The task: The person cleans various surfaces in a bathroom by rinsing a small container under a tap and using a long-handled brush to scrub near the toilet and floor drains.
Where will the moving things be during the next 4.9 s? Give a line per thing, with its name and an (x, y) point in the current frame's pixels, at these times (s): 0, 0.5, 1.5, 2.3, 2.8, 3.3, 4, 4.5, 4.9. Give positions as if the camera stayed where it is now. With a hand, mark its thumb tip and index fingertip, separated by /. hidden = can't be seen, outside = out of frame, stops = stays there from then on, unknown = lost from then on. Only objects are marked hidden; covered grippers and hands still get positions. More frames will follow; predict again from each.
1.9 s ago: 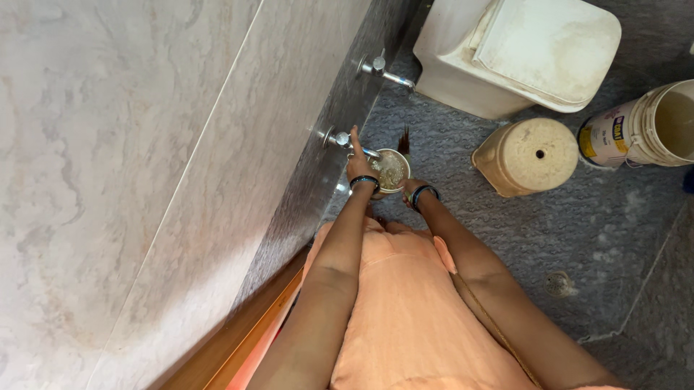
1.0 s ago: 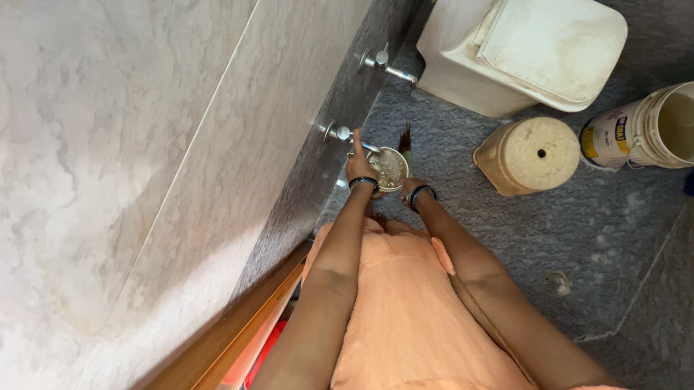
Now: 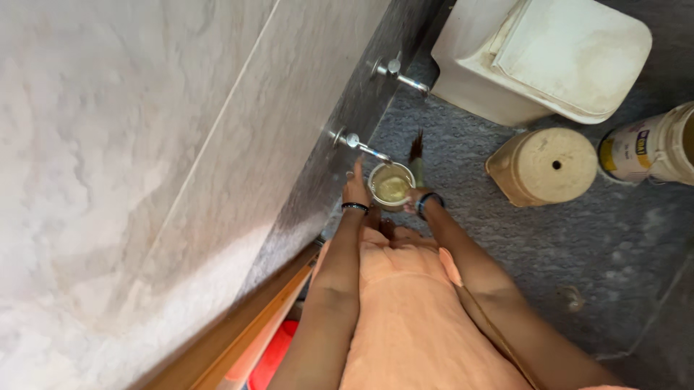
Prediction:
small green-labelled plastic container: (391, 185) (384, 194) (362, 198) (437, 214) (406, 191) (430, 194) (387, 131) (407, 95) (374, 122)
green-handled broom brush: (416, 165) (408, 168) (405, 193) (473, 235) (437, 251) (477, 222) (451, 110) (429, 132) (428, 115)
left hand: (366, 186)/(362, 158) (377, 218)/(373, 208) (370, 209)/(351, 197) (432, 230)/(426, 213) (413, 205)/(415, 179) (433, 208)/(430, 179) (404, 131)/(389, 107) (418, 99)/(402, 73) (398, 114)/(377, 87)
right hand: (401, 191)/(401, 195) (399, 201)/(402, 202) (383, 214)/(378, 218) (437, 238)/(436, 239) (414, 242)/(412, 243) (421, 249)/(424, 248) (401, 201)/(406, 192) (391, 226)/(398, 214) (405, 188)/(406, 181)

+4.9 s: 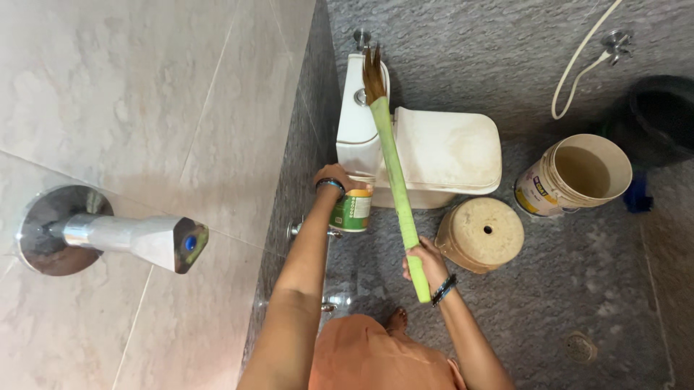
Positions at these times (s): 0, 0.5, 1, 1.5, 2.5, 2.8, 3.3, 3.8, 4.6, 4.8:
small green-labelled plastic container: (352, 205) (354, 170) (354, 200) (357, 165) (374, 192) (357, 224) (388, 225) (382, 243) (387, 306) (386, 302)
green-handled broom brush: (395, 175) (394, 189) (411, 192) (409, 195) (414, 210) (402, 219) (406, 268) (398, 287) (427, 273) (404, 288)
left hand: (369, 187)/(342, 176) (370, 161)/(345, 148) (371, 180)/(343, 172) (374, 159)/(347, 146) (392, 185)/(369, 171) (376, 209)/(351, 199) (390, 190)/(368, 215) (375, 237)/(357, 236) (399, 309)/(380, 312) (401, 306)/(385, 311)
right hand: (411, 249)/(409, 243) (400, 247)/(401, 238) (402, 240)/(403, 232) (401, 245)/(403, 237) (402, 258)/(406, 248) (396, 271)/(398, 254) (397, 297)/(398, 295) (393, 298)/(393, 291) (407, 271)/(406, 275) (399, 275)/(396, 280)

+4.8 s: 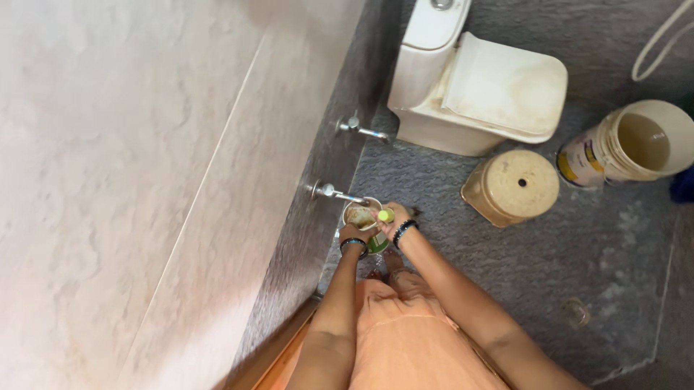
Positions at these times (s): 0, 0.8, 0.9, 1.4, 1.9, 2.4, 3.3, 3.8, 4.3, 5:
small green-labelled plastic container: (365, 222) (378, 212) (380, 210) (384, 202) (379, 199) (377, 200) (380, 202) (383, 204) (386, 208) (390, 213)
green-handled broom brush: (388, 216) (369, 169) (373, 167) (370, 130) (399, 175) (403, 199) (405, 213) (407, 218) (407, 224) (410, 229)
chrome tap with lever handle: (327, 190) (344, 172) (346, 171) (344, 182) stops
left hand: (379, 230)/(361, 230) (390, 217)/(374, 213) (391, 217)/(375, 212) (392, 215)/(376, 209) (388, 216)/(374, 209) (388, 218)/(371, 209) (394, 220)/(379, 215) (390, 216)/(375, 218) (379, 220)/(374, 212) (378, 220)/(377, 218)
right hand: (389, 202)/(384, 205) (369, 159)/(365, 168) (373, 156)/(366, 168) (371, 120)/(365, 135) (385, 179)/(389, 182) (386, 201)/(395, 206) (387, 208)/(391, 215) (393, 213)/(392, 216) (393, 216)/(393, 218) (397, 221)/(400, 221)

